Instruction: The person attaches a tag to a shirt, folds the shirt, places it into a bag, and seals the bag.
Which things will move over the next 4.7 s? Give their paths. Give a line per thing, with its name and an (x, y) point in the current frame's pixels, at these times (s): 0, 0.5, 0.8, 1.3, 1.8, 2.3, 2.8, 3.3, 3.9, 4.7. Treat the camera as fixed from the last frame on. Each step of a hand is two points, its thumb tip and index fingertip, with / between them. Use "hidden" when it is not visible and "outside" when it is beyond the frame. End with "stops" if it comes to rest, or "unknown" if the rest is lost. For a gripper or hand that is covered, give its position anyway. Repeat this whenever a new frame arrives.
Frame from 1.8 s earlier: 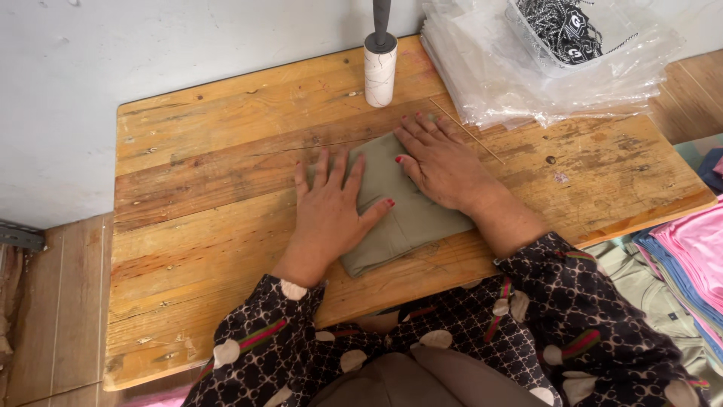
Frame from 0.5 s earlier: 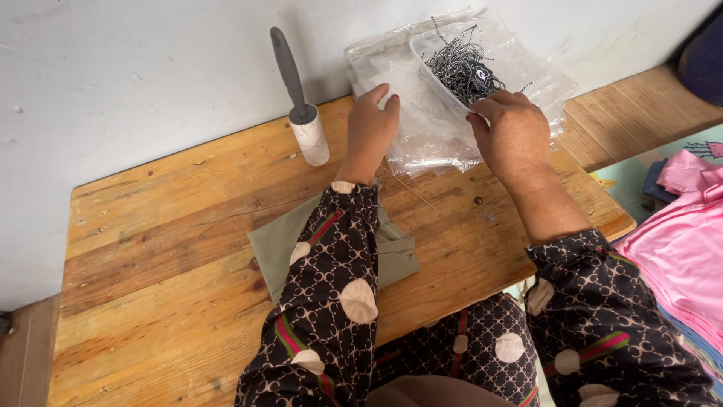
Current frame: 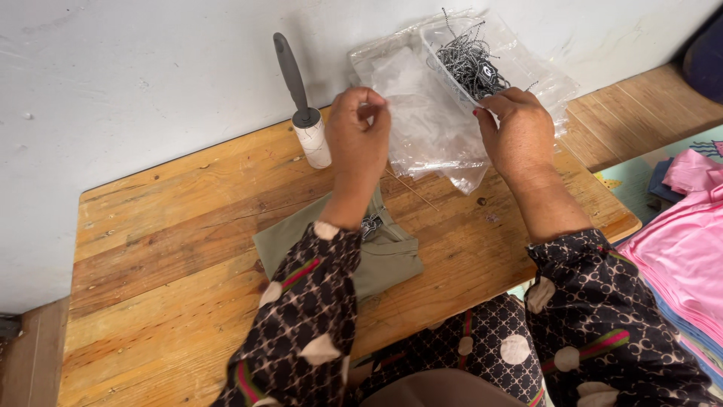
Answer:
clear plastic bag: (429, 124) (308, 251) (271, 274) (250, 285) (226, 254) (178, 268) (203, 292) (189, 311) (189, 299) (196, 313)
clear plastic tub of black tags: (474, 66) (458, 74) stops
left hand: (382, 109)/(381, 106) (219, 222)/(212, 219) (181, 265)/(183, 259) (277, 347)/(253, 305) (190, 359)/(194, 342) (167, 361)/(139, 356) (205, 340)/(198, 311) (205, 318)/(200, 293) (219, 288)/(210, 261) (190, 307)/(171, 278)
right hand: (481, 112)/(482, 105) (429, 151)/(429, 129) (341, 243)/(338, 225) (321, 262)/(307, 227) (325, 240)/(289, 221) (230, 315)/(194, 289) (264, 293)/(254, 294) (254, 290)/(250, 289) (258, 295)/(261, 292) (220, 360)/(204, 369)

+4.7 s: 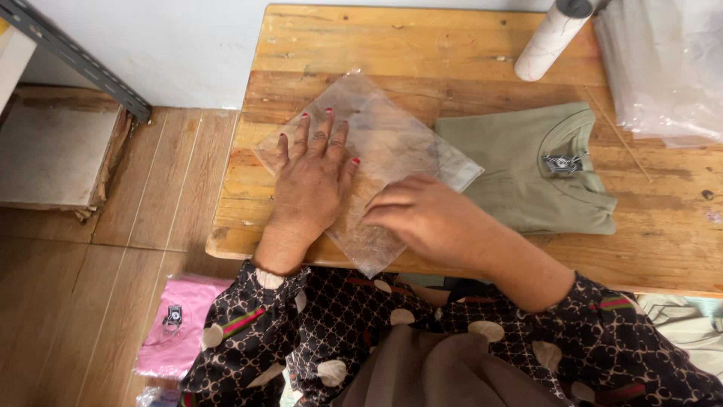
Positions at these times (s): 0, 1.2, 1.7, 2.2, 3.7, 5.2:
clear plastic bag: (367, 170) (351, 155) (352, 157) (350, 152) (341, 159) (338, 157)
left hand: (357, 162)/(345, 127) (350, 171)/(326, 136) (382, 170)/(375, 132) (390, 166)/(376, 136) (394, 162)/(368, 124) (438, 215)/(421, 169)
right hand: (384, 221)/(364, 222) (440, 234)/(432, 227) (408, 200)/(430, 182) (422, 178)/(424, 164) (457, 187)/(439, 167) (520, 148)/(523, 120)

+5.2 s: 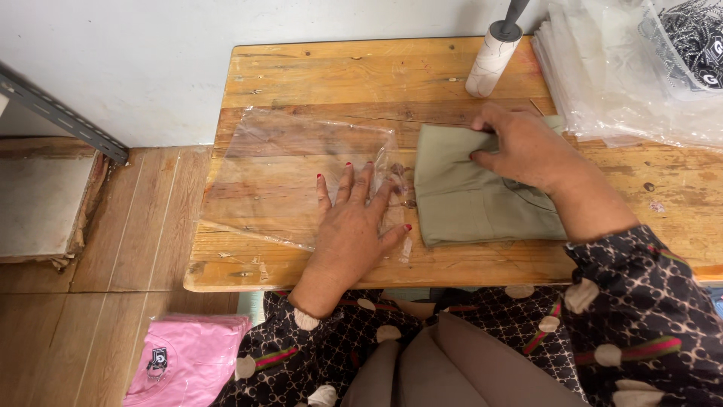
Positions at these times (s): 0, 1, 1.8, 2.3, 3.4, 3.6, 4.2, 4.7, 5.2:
folded olive green shirt: (488, 187) (493, 199) (492, 197) (492, 198) (499, 192) (505, 196) (509, 201) stops
clear plastic bag: (307, 181) (304, 179) (303, 181) (303, 181) (317, 195) (318, 206) (360, 173) (344, 164) (319, 183)
left hand: (407, 227)/(388, 185) (406, 223)/(389, 183) (402, 225)/(384, 188) (404, 225)/(388, 188) (391, 312)/(388, 242) (380, 355)/(388, 253) (284, 209)/(296, 185) (346, 112)/(372, 74) (419, 251)/(419, 203)
right hand: (476, 158)/(476, 132) (470, 233)/(478, 201) (484, 219)/(478, 204) (484, 218)/(478, 203) (474, 226)/(475, 198) (442, 251)/(434, 208) (440, 180)/(434, 183) (423, 191)/(426, 182) (447, 209)/(437, 191)

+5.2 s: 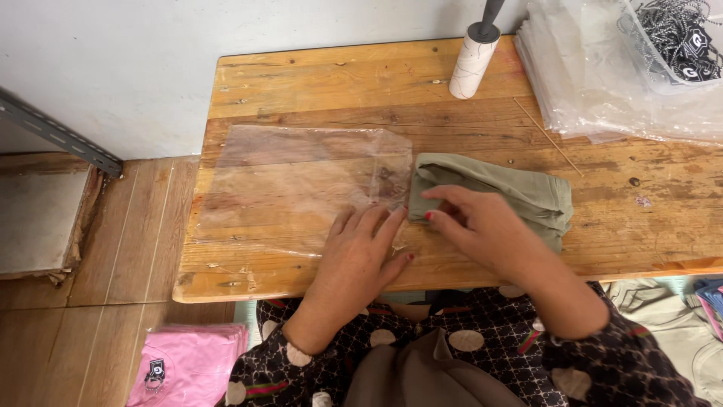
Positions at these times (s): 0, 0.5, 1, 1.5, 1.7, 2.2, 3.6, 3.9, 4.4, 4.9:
folded olive green shirt: (491, 198) (489, 197) (492, 193) (440, 185) (431, 188) (433, 180) (436, 177) (424, 180) (417, 199) (403, 193)
clear plastic bag: (305, 190) (302, 187) (293, 176) (311, 147) (314, 148) (319, 153) (321, 166) stops
left hand: (408, 254)/(405, 206) (382, 227)/(391, 214) (357, 204)/(368, 187) (355, 212)/(369, 164) (357, 209)/(369, 151) (373, 206)/(397, 158) (391, 224)/(412, 176) (391, 230)/(416, 178) (391, 255)/(416, 196) (431, 265)/(410, 188)
right hand: (433, 211)/(423, 193) (483, 188)/(478, 184) (463, 214)/(460, 193) (438, 204)/(433, 185) (423, 201)/(419, 185) (412, 190)/(411, 178) (397, 225)/(407, 198) (401, 216)/(405, 207) (396, 215)/(378, 189) (379, 234)/(365, 199)

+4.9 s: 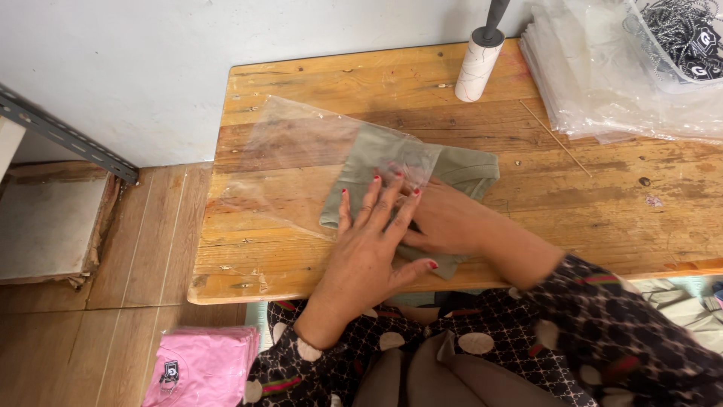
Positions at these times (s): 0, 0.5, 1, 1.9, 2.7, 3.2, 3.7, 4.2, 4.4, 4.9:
folded olive green shirt: (409, 194) (400, 192) (392, 175) (373, 160) (364, 153) (361, 150) (367, 154) (367, 147) (360, 137) (334, 125)
clear plastic bag: (328, 170) (326, 167) (352, 139) (336, 139) (328, 136) (333, 135) (356, 128) (355, 128) (350, 128) (333, 118)
left hand: (437, 265)/(415, 190) (464, 169)/(441, 149) (481, 192)/(461, 157) (399, 246)/(363, 203) (421, 160)/(425, 150) (423, 134)/(421, 136) (446, 165)/(450, 166) (363, 215)/(353, 184) (367, 216)/(359, 187) (377, 219)/(356, 181)
right hand: (386, 236)/(371, 202) (404, 236)/(394, 202) (406, 232)/(401, 209) (386, 233)/(370, 191) (410, 216)/(409, 182) (411, 211)/(414, 174) (399, 212)/(405, 192) (375, 203)/(358, 177) (371, 188)/(353, 163) (362, 175)/(340, 149)

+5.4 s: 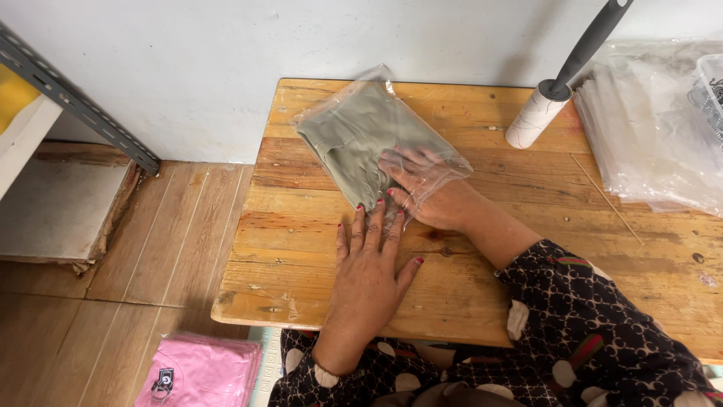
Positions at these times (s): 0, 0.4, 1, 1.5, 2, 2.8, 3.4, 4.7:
folded olive green shirt: (371, 140) (366, 136) (439, 230) (448, 233) (458, 235) (454, 222) (453, 222) (428, 219)
clear plastic bag: (378, 145) (377, 143) (472, 230) (473, 237) (475, 239) (479, 228) (473, 231) (450, 231)
left hand: (421, 260)/(401, 212) (421, 260)/(394, 209) (546, 379)/(572, 323) (426, 200)/(400, 166) (439, 214)/(414, 179) (402, 175)/(401, 160) (356, 248)/(371, 243) (532, 239)/(526, 201)
right hand: (390, 192)/(377, 164) (397, 187)/(383, 150) (596, 219)/(576, 213) (566, 187)/(567, 164) (519, 262)/(519, 219) (559, 197)/(556, 191) (543, 310)/(535, 294) (584, 201)/(581, 193)

